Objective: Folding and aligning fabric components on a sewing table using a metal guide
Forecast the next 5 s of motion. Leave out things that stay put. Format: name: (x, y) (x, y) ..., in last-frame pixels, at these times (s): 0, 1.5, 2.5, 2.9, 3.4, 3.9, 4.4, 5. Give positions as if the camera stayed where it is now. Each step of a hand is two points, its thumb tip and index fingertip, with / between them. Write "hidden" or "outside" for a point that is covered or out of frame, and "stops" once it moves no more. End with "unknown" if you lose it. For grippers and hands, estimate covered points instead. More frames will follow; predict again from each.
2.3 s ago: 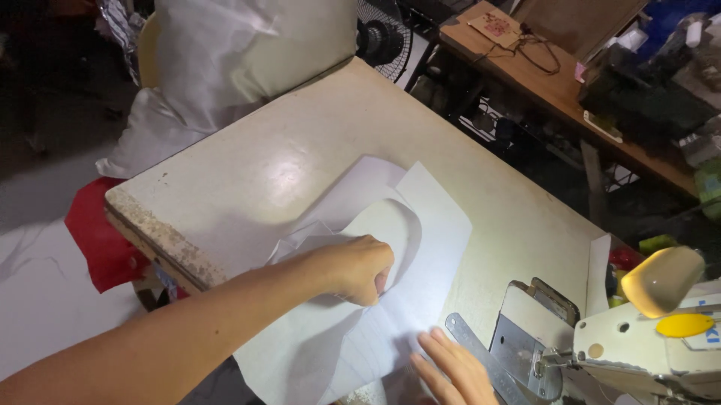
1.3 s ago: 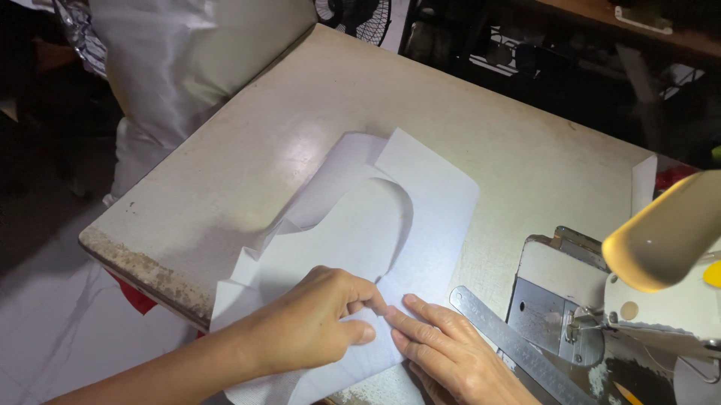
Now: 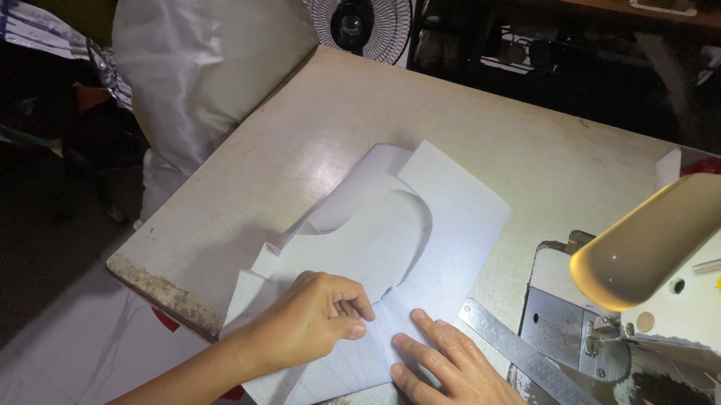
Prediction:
white pleated fabric piece: (366, 264) (378, 258) stops
left hand: (365, 331)/(374, 323) (375, 326)/(367, 314) (360, 321)/(365, 318) (364, 323)/(377, 330) (344, 327)/(379, 329) (361, 328)/(378, 330) (357, 331)/(373, 332) (358, 349)/(379, 342)
right hand: (405, 390)/(394, 367) (399, 388)/(385, 359) (415, 379)/(386, 354) (410, 380)/(388, 357) (404, 380)/(386, 356) (405, 383)/(386, 358) (418, 385)/(393, 357) (423, 393)/(398, 357)

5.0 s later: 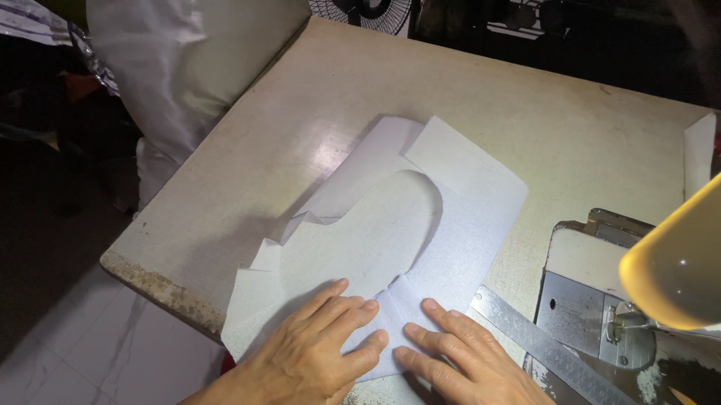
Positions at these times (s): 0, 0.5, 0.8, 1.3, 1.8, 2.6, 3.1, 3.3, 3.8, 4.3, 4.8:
white pleated fabric piece: (374, 250) (370, 252) (370, 254) (364, 255) (359, 255) (361, 253) (361, 257) (363, 256) (367, 256) stops
left hand: (357, 348)/(380, 339) (357, 351)/(375, 340) (359, 353)/(367, 344) (390, 334)/(378, 329) (375, 374)/(365, 338) (377, 347)/(339, 341) (387, 332)/(377, 329) (383, 333)/(368, 307) (384, 318)/(363, 308) (385, 310)/(374, 296) (388, 306)/(375, 291)
right hand: (428, 391)/(401, 352) (406, 377)/(386, 357) (404, 373)/(404, 368) (425, 380)/(392, 371) (415, 384)/(397, 354) (418, 361)/(406, 344) (435, 382)/(386, 366) (429, 383)/(386, 365) (423, 389)/(394, 362) (430, 379)/(401, 354) (432, 376)/(402, 350)

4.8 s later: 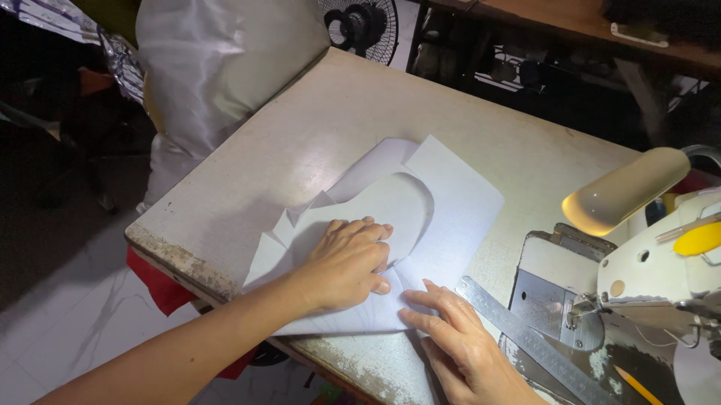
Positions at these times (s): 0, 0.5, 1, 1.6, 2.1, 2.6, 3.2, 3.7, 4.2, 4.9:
steel ruler: (540, 348) (540, 348) (540, 348) (540, 348) (540, 348) (540, 348) (540, 348) (540, 348) (548, 344) (554, 389)
left hand: (386, 291)/(374, 279) (387, 287)/(377, 273) (388, 287)/(378, 273) (389, 286)/(379, 269) (389, 284)/(376, 269) (390, 283)/(381, 268) (395, 280)/(389, 263) (395, 285)/(382, 270) (395, 282)/(389, 213) (395, 283)/(385, 202)
right hand: (426, 340)/(401, 317) (426, 340)/(403, 311) (419, 344)/(393, 323) (414, 349)/(388, 330) (462, 322)/(435, 308) (439, 340)/(408, 323) (429, 338)/(411, 334) (428, 340)/(393, 319) (504, 324)/(511, 308) (412, 310)/(405, 293)

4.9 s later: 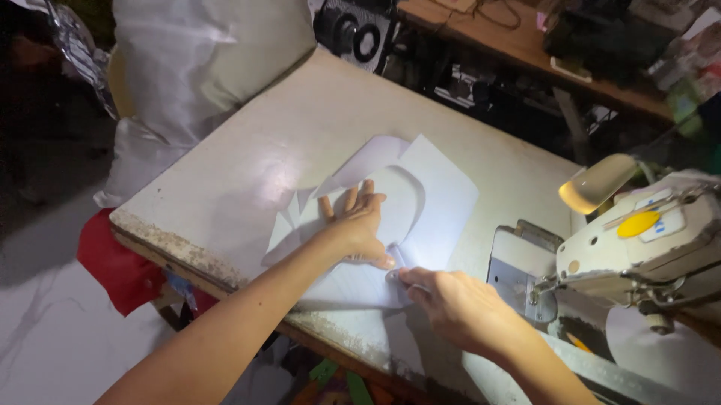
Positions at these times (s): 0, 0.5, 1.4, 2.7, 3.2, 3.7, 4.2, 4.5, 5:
white pleated fabric piece: (371, 225) (369, 225) (371, 224) (372, 226) (389, 219) (404, 210) (380, 242) (384, 238) (390, 235)
steel ruler: (541, 347) (545, 388) (513, 363) (536, 334) stops
left hand: (392, 271)/(379, 197) (391, 266)/(377, 193) (389, 262)/(378, 199) (389, 257)/(369, 198) (378, 299)/(397, 257) (393, 261)/(423, 253) (397, 298)/(418, 280) (400, 301)/(416, 287) (411, 282)/(424, 272)
right hand: (413, 293)/(402, 280) (437, 340)/(418, 308) (404, 293)/(400, 272) (442, 291)/(417, 280) (431, 294)/(416, 284) (448, 285)/(424, 283) (453, 291)/(437, 297) (433, 278)/(435, 247) (442, 267)/(445, 244)

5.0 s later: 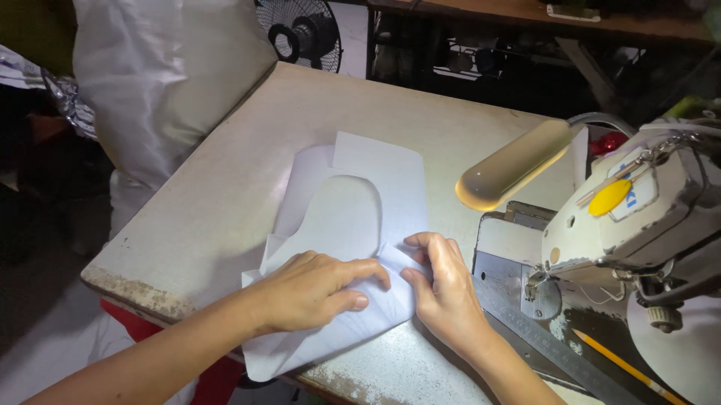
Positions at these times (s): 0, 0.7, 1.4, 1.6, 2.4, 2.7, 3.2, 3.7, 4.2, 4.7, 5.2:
white pleated fabric piece: (341, 250) (346, 239) (346, 240) (346, 239) (347, 237) (354, 231) (367, 216) (282, 291) (280, 284) stops
left hand: (363, 300)/(382, 285) (361, 281)/(381, 275) (364, 281)/(379, 279) (360, 280)/(377, 281) (352, 281)/(384, 260) (355, 277)/(393, 266) (354, 258)/(392, 233) (384, 340)/(300, 352) (375, 353)/(326, 318) (363, 356)/(328, 304) (339, 308)/(332, 306)
right hand: (409, 273)/(408, 248) (415, 266)/(413, 274) (418, 312)/(394, 320) (416, 314)/(392, 321) (421, 335)/(390, 319) (432, 332)/(390, 317) (427, 328)/(391, 302) (437, 337)/(398, 314) (421, 333)/(394, 317) (410, 336)/(384, 317) (415, 344)/(385, 317)

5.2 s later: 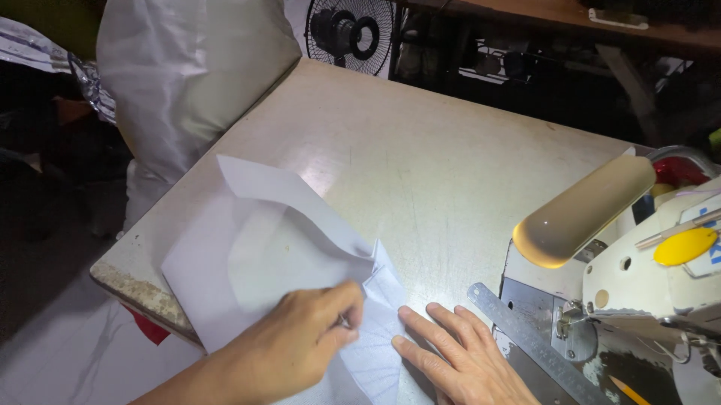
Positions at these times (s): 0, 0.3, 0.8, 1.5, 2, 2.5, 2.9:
white pleated fabric piece: (287, 292) (274, 299) (276, 291) (286, 280) (289, 279) (268, 293) (269, 286)
left hand: (352, 330)/(345, 327) (360, 374)/(374, 313) (340, 344)/(366, 317) (339, 335)/(370, 314) (339, 342)/(372, 319) (378, 384)/(367, 331) (357, 387)/(370, 320)
right hand: (429, 370)/(399, 340) (430, 374)/(398, 337) (429, 340)/(403, 315) (425, 349)/(394, 337) (406, 372)/(391, 347) (410, 370)/(392, 355) (424, 357)/(406, 315)

